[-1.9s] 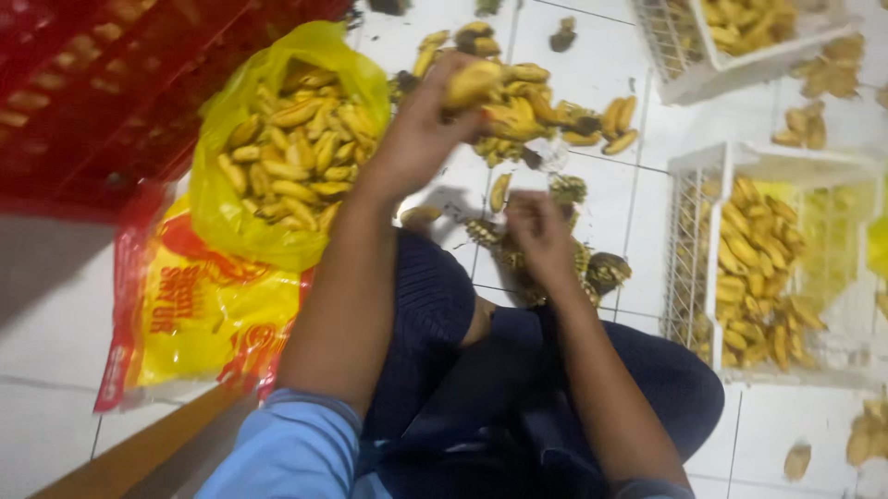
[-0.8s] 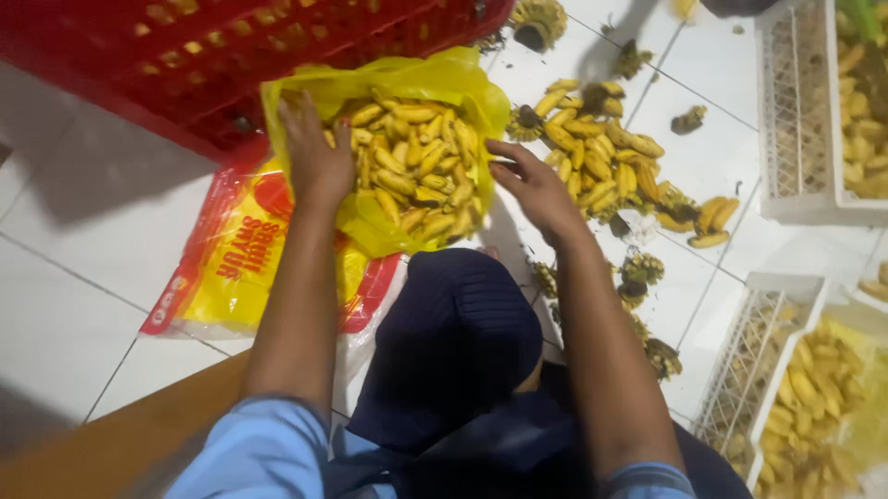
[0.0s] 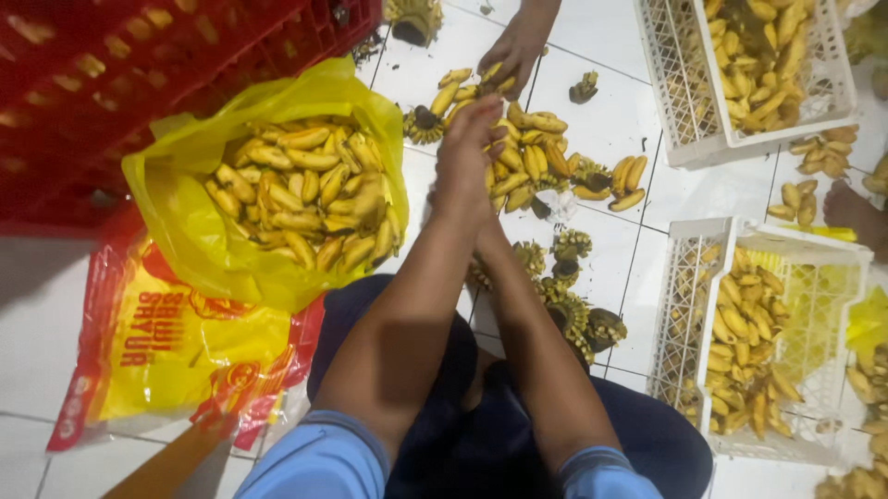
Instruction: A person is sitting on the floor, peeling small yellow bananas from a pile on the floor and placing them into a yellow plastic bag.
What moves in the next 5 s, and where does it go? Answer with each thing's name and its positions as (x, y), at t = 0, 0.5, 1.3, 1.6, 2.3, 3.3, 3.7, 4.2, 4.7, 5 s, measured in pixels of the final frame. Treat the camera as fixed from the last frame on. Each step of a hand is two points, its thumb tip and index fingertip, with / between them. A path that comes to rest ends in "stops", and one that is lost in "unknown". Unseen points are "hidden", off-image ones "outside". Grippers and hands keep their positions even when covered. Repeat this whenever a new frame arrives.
small yellow banana: hidden hidden hidden hidden (567, 181) (530, 154) (534, 155) (543, 165) (614, 308) (604, 315)
small orange-yellow banana: hidden hidden hidden hidden hidden (633, 212) (656, 173) hidden hidden hidden
trio of small bananas: (627, 182) (627, 182) (627, 182) (627, 182) (627, 182) (627, 182) (627, 179) (632, 222) (616, 308) (603, 310)
left hand: (497, 116)/(502, 107) (520, 112)/(531, 98) (494, 109)/(514, 98) (434, 111)/(467, 91) (566, 164)/(561, 149) (527, 134)/(530, 120) (536, 133)/(538, 116) (553, 142)/(555, 130) (646, 344)/(628, 315) (630, 350)/(617, 322)
right hand: (443, 196)/(441, 179) (512, 212)/(501, 185) (404, 181)/(419, 140) (485, 167)/(491, 148) (561, 208)/(583, 179) (638, 219)/(635, 204) (638, 165)/(657, 169) (629, 211)/(653, 200) (633, 329)/(635, 291) (630, 337)/(638, 305)

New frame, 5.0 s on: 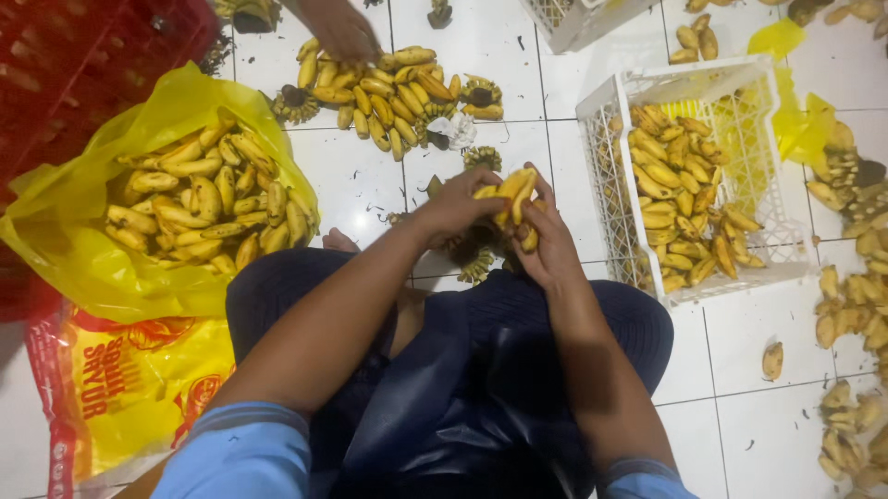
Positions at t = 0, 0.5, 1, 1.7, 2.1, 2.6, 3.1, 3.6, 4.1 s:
small yellow banana: (488, 195) (469, 206) (467, 206) (463, 200) (465, 203) (477, 195) (481, 189) (481, 203) (486, 216)
trio of small bananas: (518, 202) (524, 206) (512, 204) (654, 196) (560, 230) (501, 217) (518, 216) (511, 229) (514, 234)
left hand: (518, 217)/(508, 199) (498, 199)/(501, 187) (498, 200)/(501, 187) (489, 195)/(494, 182) (490, 185)/(501, 172) (509, 214)/(503, 199) (496, 203)/(489, 185) (495, 208)/(492, 190) (505, 202)/(499, 193)
right hand: (526, 209)/(530, 179) (540, 212)/(518, 188) (508, 227)/(515, 191) (667, 193)/(680, 183) (581, 197)/(577, 196) (502, 221)/(505, 206) (527, 221)/(514, 200) (506, 223)/(499, 224) (501, 222)/(503, 224)

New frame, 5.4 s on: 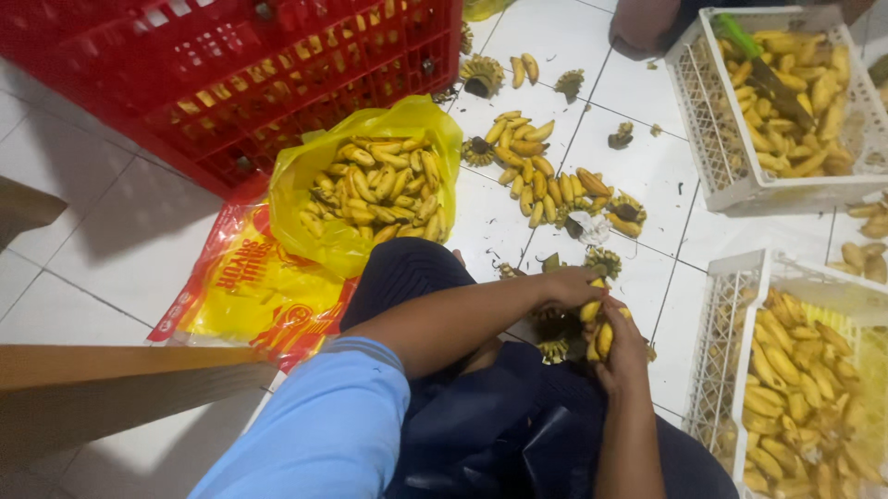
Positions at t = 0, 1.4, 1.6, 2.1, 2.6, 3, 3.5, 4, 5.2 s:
small yellow banana: (592, 301) (590, 290) (589, 283) (593, 288) (592, 292) (591, 294) (585, 290) (586, 289) (597, 239)
trio of small bananas: (605, 333) (589, 320) (592, 315) (596, 320) (594, 322) (594, 321) (592, 317) (597, 312) (619, 241)
left hand: (615, 300)/(604, 300) (606, 312)/(590, 310) (607, 314)/(597, 306) (604, 314)/(599, 314) (606, 328)/(598, 322) (605, 324)/(600, 313) (603, 322)/(588, 317) (599, 319)/(588, 312) (622, 246)/(627, 228)
right hand: (605, 315)/(602, 311) (593, 328)/(617, 296) (597, 317)/(610, 298) (603, 316)/(608, 303) (603, 317)/(611, 305) (607, 316)/(606, 304) (600, 315)/(606, 307) (606, 315)/(607, 298) (637, 313)/(639, 306)

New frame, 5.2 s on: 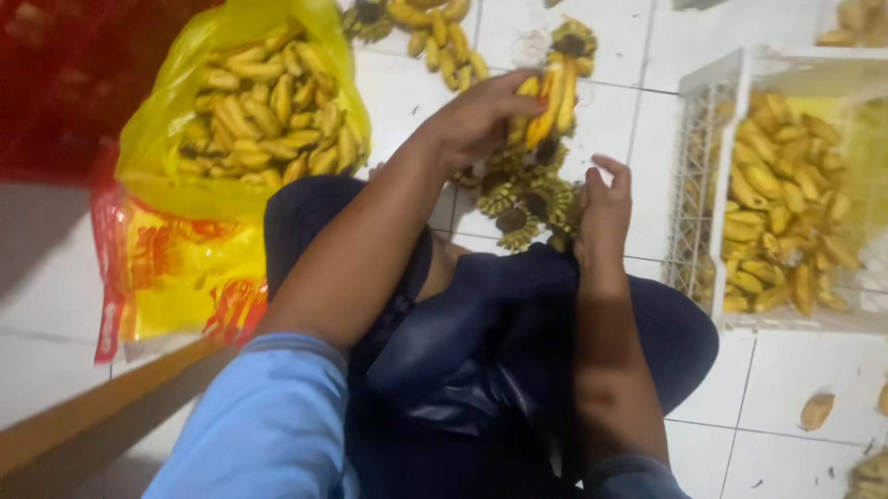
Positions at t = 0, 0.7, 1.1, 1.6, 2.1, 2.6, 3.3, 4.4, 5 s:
small yellow banana: (524, 108) (188, 116) (167, 151) hidden hidden hidden hidden hidden hidden
trio of small bananas: (554, 100) (206, 123) (201, 147) hidden hidden hidden hidden hidden hidden
banana crown stem: (573, 42) (573, 42) (573, 42) (573, 42) (573, 42) (574, 42) (589, 165) hidden hidden
stubby yellow banana: (583, 64) (583, 64) (583, 64) (583, 64) (583, 64) (558, 61) (550, 42) outside (524, 61)
slender yellow banana: hidden outside outside outside outside outside outside outside (570, 75)
small pointed yellow banana: hidden outside outside outside outside outside outside outside (558, 61)
left hand: (553, 113)/(562, 77) (208, 124)/(203, 127) (183, 151)/(178, 137) (251, 172)/(264, 159) (405, 126)/(415, 130) (517, 106)/(515, 76) (526, 101)/(528, 80) (551, 112)/(545, 87) (512, 43)/outside
right hand: (594, 179)/(596, 170) (558, 188)/(558, 176) (561, 188)/(563, 176) (592, 170)/(577, 166) (545, 185)/(541, 170) (552, 62)/(561, 45) (587, 128)/(596, 129) outside (537, 73)/(541, 61)

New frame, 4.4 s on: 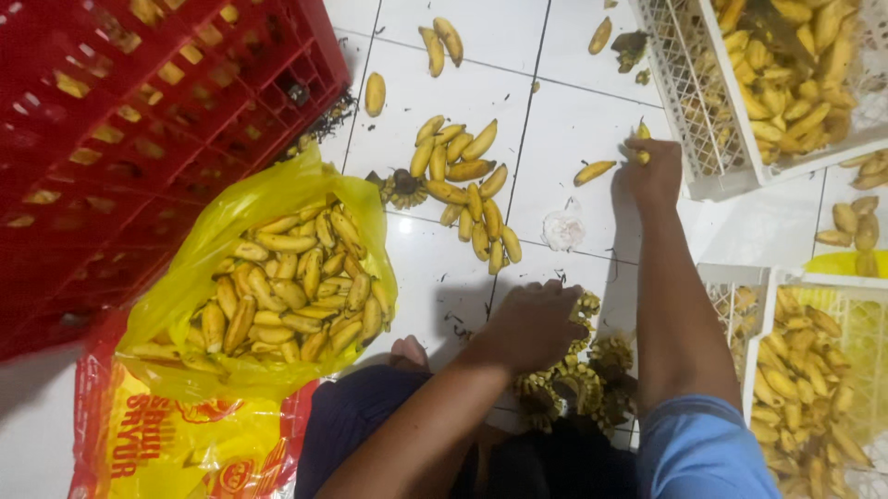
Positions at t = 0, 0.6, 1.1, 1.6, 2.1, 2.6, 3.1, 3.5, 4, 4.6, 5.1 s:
stubby yellow banana: (640, 154) (587, 325) (505, 424) hidden hidden hidden hidden hidden hidden hidden hidden
slender yellow banana: (644, 136) (603, 272) (546, 320) hidden hidden hidden hidden hidden hidden hidden hidden
small pointed yellow banana: (594, 172) (591, 253) (562, 278) (234, 284) hidden hidden hidden hidden hidden hidden hidden
pair of small bananas: (504, 249) (504, 249) (504, 249) (504, 249) (504, 249) (504, 249) (483, 256) (464, 261) hidden hidden hidden
handful of small bananas: hidden hidden hidden hidden hidden hidden hidden hidden (466, 239) (377, 270) hidden
left hand: (598, 341)/(587, 302) (571, 294)/(590, 256) (562, 371)/(546, 335) (220, 333)/(208, 319) (202, 326)/(207, 326) (377, 344)/(453, 365) (415, 181)/(460, 167) (593, 244)/(636, 255) (593, 256)/(638, 270) (619, 254)/(658, 269) (608, 252)/(654, 264)
right hand: (629, 157)/(624, 140) (579, 285)/(581, 270) (519, 351)/(522, 330) (229, 397)/(222, 355) outside/(387, 438) (503, 369)/(498, 354) (482, 273)/(489, 265) (439, 278)/(459, 253) (456, 261)/(480, 214) (368, 297)/(376, 241) (377, 312)/(389, 300)

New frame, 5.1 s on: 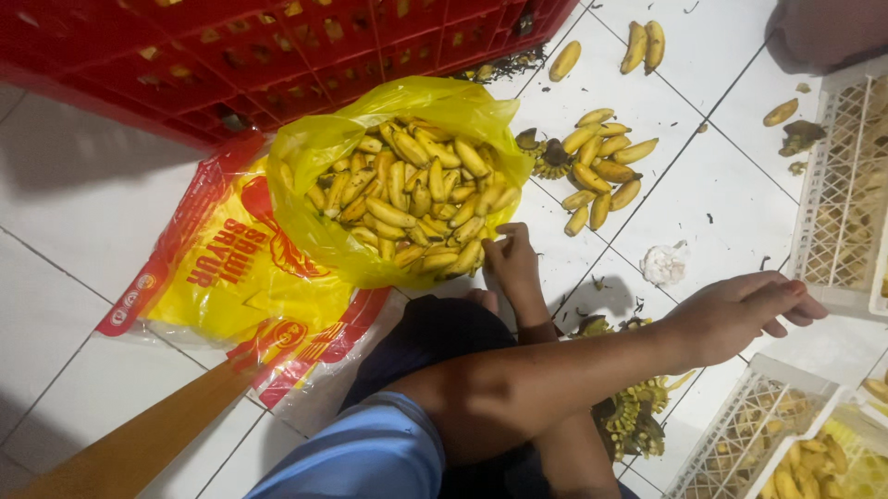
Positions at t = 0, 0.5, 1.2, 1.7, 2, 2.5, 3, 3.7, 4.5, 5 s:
yellow plastic bag of bananas: (397, 183) (400, 175) (401, 177) (401, 183) (397, 185) (427, 202) (448, 167) (436, 162) (430, 171) (430, 171)
handful of small bananas: (587, 211) (587, 211) (587, 211) (587, 211) (587, 211) (587, 211) (587, 211) (587, 211) (606, 189) (530, 205)
left hand: (813, 283)/(838, 313) (753, 292)/(790, 286) (407, 294)/(420, 267) (400, 295)/(395, 294) (387, 306)/(383, 308) (364, 249)/(376, 247) (330, 142)/(335, 131) (423, 270)/(405, 262) (788, 293)/(798, 283) (785, 303)/(810, 295)
right hand: (488, 248)/(501, 242) (506, 249)/(512, 245) (481, 240)/(507, 241) (517, 231)/(517, 235) (536, 204)/(538, 206) (532, 250)/(527, 257) (604, 147)/(598, 133) (464, 288)/(466, 273) (584, 215)/(591, 193) (512, 224)/(531, 188)

